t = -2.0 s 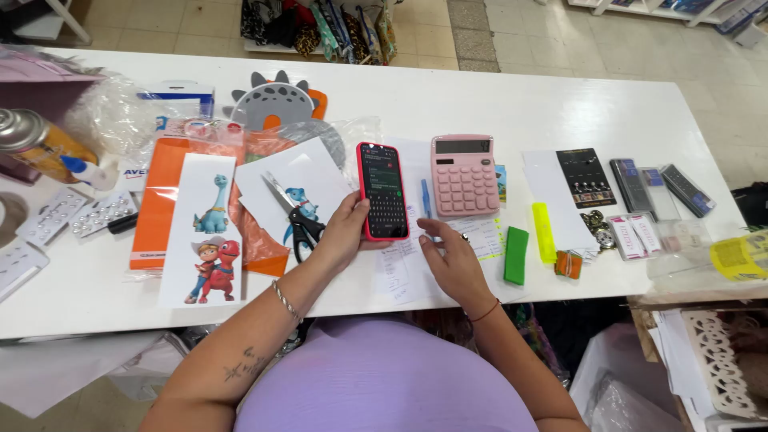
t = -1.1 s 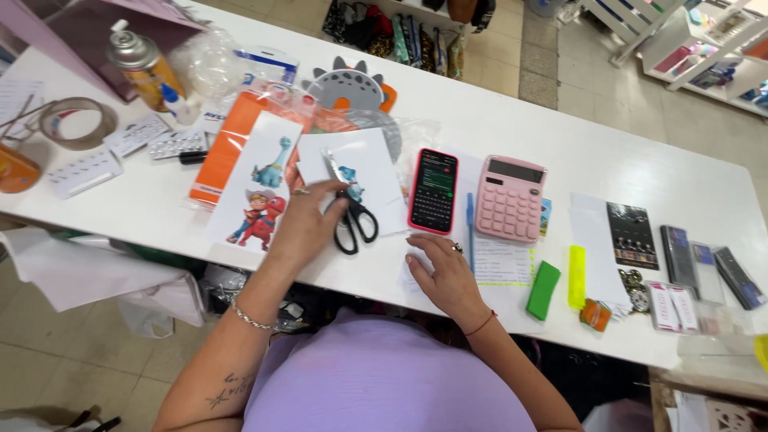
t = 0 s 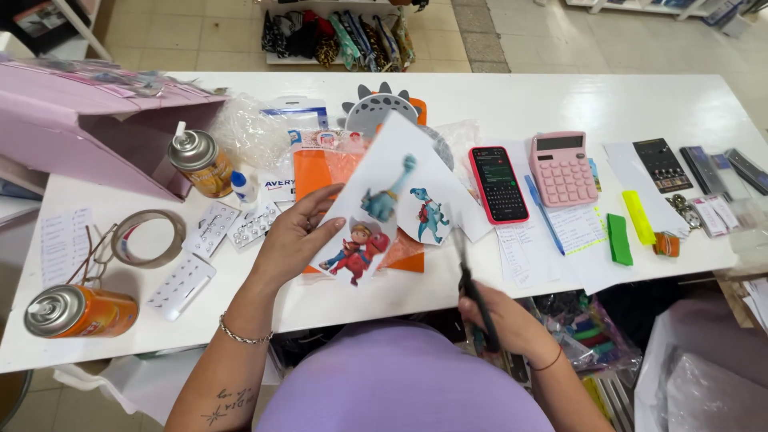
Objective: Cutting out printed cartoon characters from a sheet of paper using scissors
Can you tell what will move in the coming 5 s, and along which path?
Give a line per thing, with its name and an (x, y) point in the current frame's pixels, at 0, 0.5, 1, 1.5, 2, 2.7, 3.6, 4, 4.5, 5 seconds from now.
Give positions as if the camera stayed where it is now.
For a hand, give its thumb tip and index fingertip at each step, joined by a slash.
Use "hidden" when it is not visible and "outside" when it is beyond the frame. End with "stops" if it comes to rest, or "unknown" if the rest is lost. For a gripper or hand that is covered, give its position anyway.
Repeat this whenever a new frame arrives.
black-handled scissors: (468, 284) (460, 275) (489, 260) (485, 255) (476, 261) (471, 253) (492, 246) (503, 240) stops
paper with long-necked blue dinosaur: (384, 192) (451, 204) (472, 192) (472, 190) (481, 200) (477, 204) (413, 198) (432, 209) (436, 213) (439, 207)
paper with boy riding red dinosaur: (355, 252) (406, 261) (451, 252) (469, 251) (482, 258) (539, 257) stops
left hand: (342, 223)/(342, 187) (394, 229)/(404, 197) (423, 222)/(428, 190) (424, 222)/(427, 189) (436, 238)/(441, 203) (449, 209)/(454, 195) (431, 226)/(424, 228) (451, 235)/(441, 240) (455, 240)/(444, 242) (458, 234)/(447, 237)
right hand: (459, 301)/(468, 313) (455, 300)/(477, 306) (485, 287)/(508, 291) (487, 284)/(510, 288) (473, 290)/(496, 293) (467, 276)/(495, 277) (484, 265)/(483, 289) (493, 259)/(481, 280) (498, 258)/(491, 283) (497, 263)/(490, 287)

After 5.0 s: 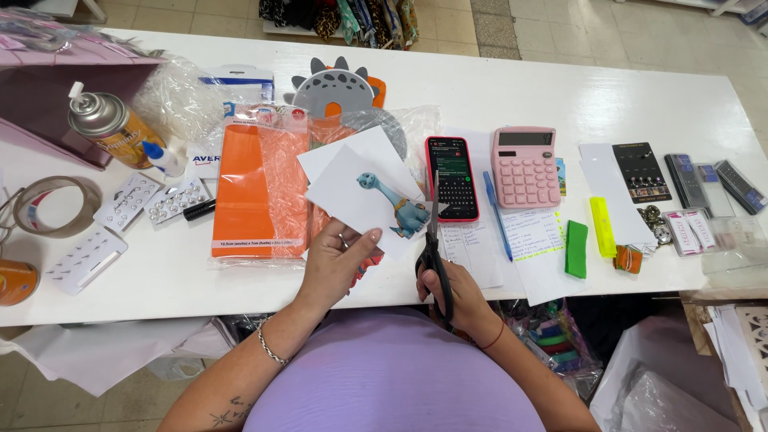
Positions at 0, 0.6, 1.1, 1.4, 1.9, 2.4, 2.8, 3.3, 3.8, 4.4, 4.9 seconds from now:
black-handled scissors: (431, 242) (419, 257) (419, 259) (417, 260) (419, 263) (420, 262) (420, 262) (420, 262) (424, 258) (438, 253) (435, 252)
paper with long-necked blue dinosaur: (366, 200) (363, 198) (366, 196) (369, 193) (369, 190) (370, 190) (379, 192) (384, 193) (378, 195) stops
left hand: (377, 232)/(369, 234) (379, 238)/(367, 217) (375, 243)/(366, 219) (373, 237)/(367, 209) (376, 233)/(368, 209) (376, 237)/(371, 212) (376, 237)/(372, 206) (375, 244)/(374, 204) (386, 241)/(380, 215) (399, 238)/(392, 232) (389, 237)/(385, 234)
right hand: (423, 264)/(420, 289) (410, 280)/(412, 302) (414, 286)/(423, 306) (413, 289)/(423, 303) (413, 291)/(418, 305) (416, 290)/(422, 309) (418, 294)/(426, 309) (418, 292)/(429, 306) (422, 285)/(416, 306) (433, 270)/(416, 291) (432, 273)/(421, 294)

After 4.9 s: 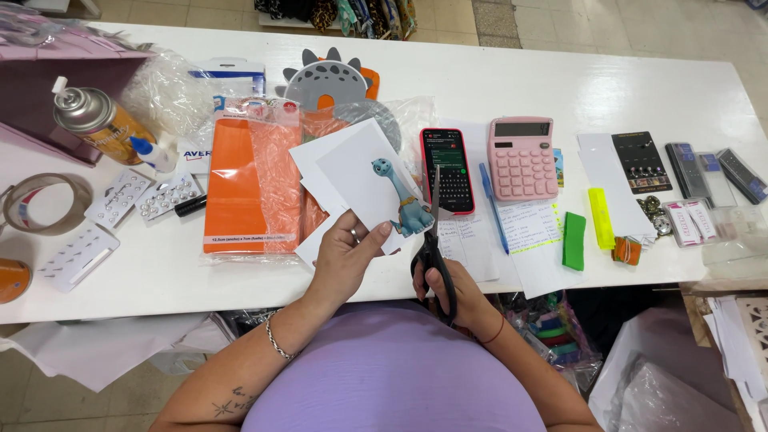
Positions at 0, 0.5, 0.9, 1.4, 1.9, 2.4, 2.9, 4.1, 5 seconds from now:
black-handled scissors: (431, 242) (428, 245) (431, 245) (427, 246) (425, 248) (423, 249) (420, 250) stops
paper with long-necked blue dinosaur: (372, 190) (375, 182) (386, 183) (391, 176) (399, 173) (403, 170) (404, 168) (426, 182) (431, 184)
left hand: (383, 227)/(379, 224) (376, 222)/(376, 213) (382, 224)/(381, 200) (373, 217)/(371, 186) (369, 213)/(368, 179) (373, 209)/(353, 172) (389, 222)/(389, 227) (381, 213)/(373, 226) (387, 220)/(381, 230)
right hand: (427, 263)/(416, 285) (424, 270)/(419, 292) (426, 270)/(416, 291) (421, 273)/(421, 295) (422, 278)/(424, 296) (419, 278)/(424, 301) (416, 279)/(416, 294) (414, 281)/(426, 297) (416, 282)/(424, 300)

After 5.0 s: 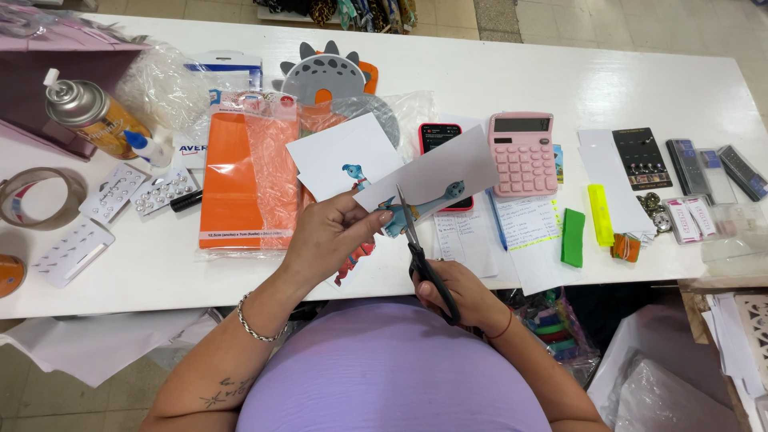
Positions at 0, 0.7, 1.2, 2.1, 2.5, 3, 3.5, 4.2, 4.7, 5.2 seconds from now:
black-handled scissors: (415, 250) (426, 250) (426, 251) (435, 246) (438, 249) (439, 250) (437, 250) (439, 254) (440, 253) (462, 251)
paper with long-necked blue dinosaur: (430, 180) (406, 178) (405, 180) (400, 181) (402, 188) (405, 187) (404, 187) (408, 191) (410, 193) (432, 194)
left hand: (384, 217)/(378, 226) (383, 215)/(384, 202) (386, 220)/(387, 206) (388, 221)/(381, 214) (386, 218)/(385, 220) (388, 218)/(393, 216) (385, 219)/(388, 214) (382, 222)/(384, 221) (386, 222)/(387, 223) (413, 223)/(408, 233)
right hand: (414, 279)/(422, 297) (426, 278)/(427, 304) (428, 281)/(425, 307) (429, 271)/(421, 295) (429, 277)/(422, 294) (432, 275)/(421, 294) (429, 273)/(425, 297) (428, 274)/(432, 297) (428, 275)/(429, 296) (454, 274)/(455, 299)

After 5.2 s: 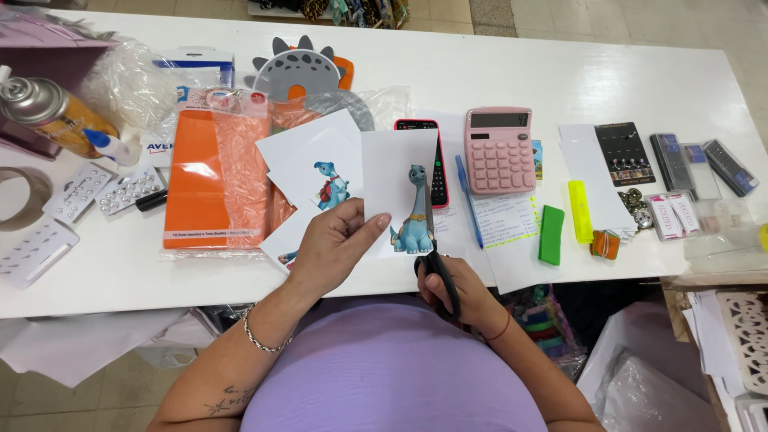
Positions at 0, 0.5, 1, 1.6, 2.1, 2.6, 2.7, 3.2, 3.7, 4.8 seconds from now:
black-handled scissors: (432, 248) (458, 253) (418, 237) (386, 227) (376, 247) (372, 244) (370, 241) (368, 239) (373, 236) (374, 234)
paper with long-necked blue dinosaur: (398, 190) (422, 201) (379, 181) (348, 165) (324, 192) (316, 186) (313, 184) (313, 185) (321, 186) (326, 199)
left hand: (379, 220)/(375, 230) (402, 231)/(401, 237) (360, 211)/(362, 216) (327, 195)/(331, 200) (334, 186)/(335, 208) (327, 182)/(318, 211) (325, 176)/(316, 206) (326, 173)/(314, 208) (327, 181)/(317, 214) (334, 192)/(331, 219)
right hand: (422, 272)/(425, 297) (454, 277)/(455, 298) (413, 263)/(412, 279) (370, 250)/(380, 272) (358, 272)/(369, 293) (352, 266)/(365, 291) (350, 266)/(364, 290) (347, 255)/(358, 284) (353, 255)/(364, 280) (346, 249)/(360, 273)

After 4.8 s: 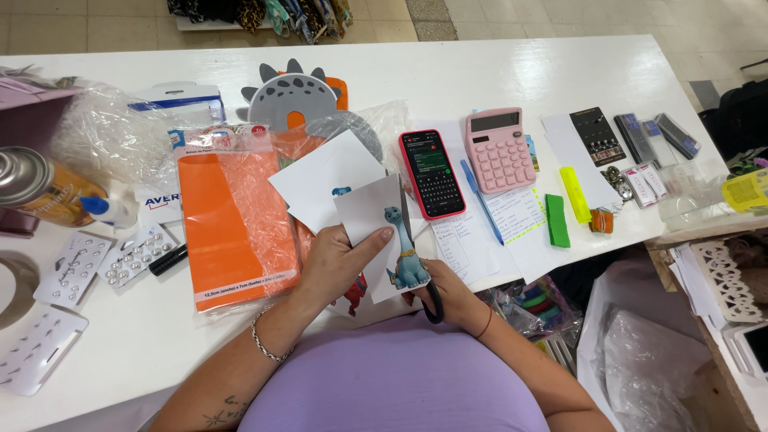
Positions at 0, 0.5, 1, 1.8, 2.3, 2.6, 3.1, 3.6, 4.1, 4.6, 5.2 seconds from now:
black-handled scissors: (418, 258) (416, 253) (414, 247) (410, 256) (410, 258) (414, 263) (421, 252) (420, 253) (423, 263) (423, 267) (430, 247)
paper with long-necked blue dinosaur: (380, 236) (385, 247) (386, 247) (374, 248) (373, 252) (368, 260) (384, 229) (387, 236) (377, 247) (369, 258) (391, 215)
left hand: (390, 228)/(388, 254) (380, 224)/(370, 260) (389, 214)/(379, 255) (376, 210)/(372, 237) (374, 218)/(374, 226) (374, 225)/(375, 225) (381, 224)/(381, 220) (380, 233)/(379, 227) (378, 242)/(376, 235) (377, 244)/(375, 241) (420, 271)/(406, 241)
right hand: (396, 278)/(409, 298) (399, 287)/(409, 309) (391, 289)/(417, 305) (401, 287)/(412, 302) (405, 285)/(424, 306) (412, 294)/(436, 311) (413, 280)/(428, 301) (413, 279)/(427, 300) (417, 295)/(440, 314) (421, 299)/(448, 312) (420, 266)/(418, 298)

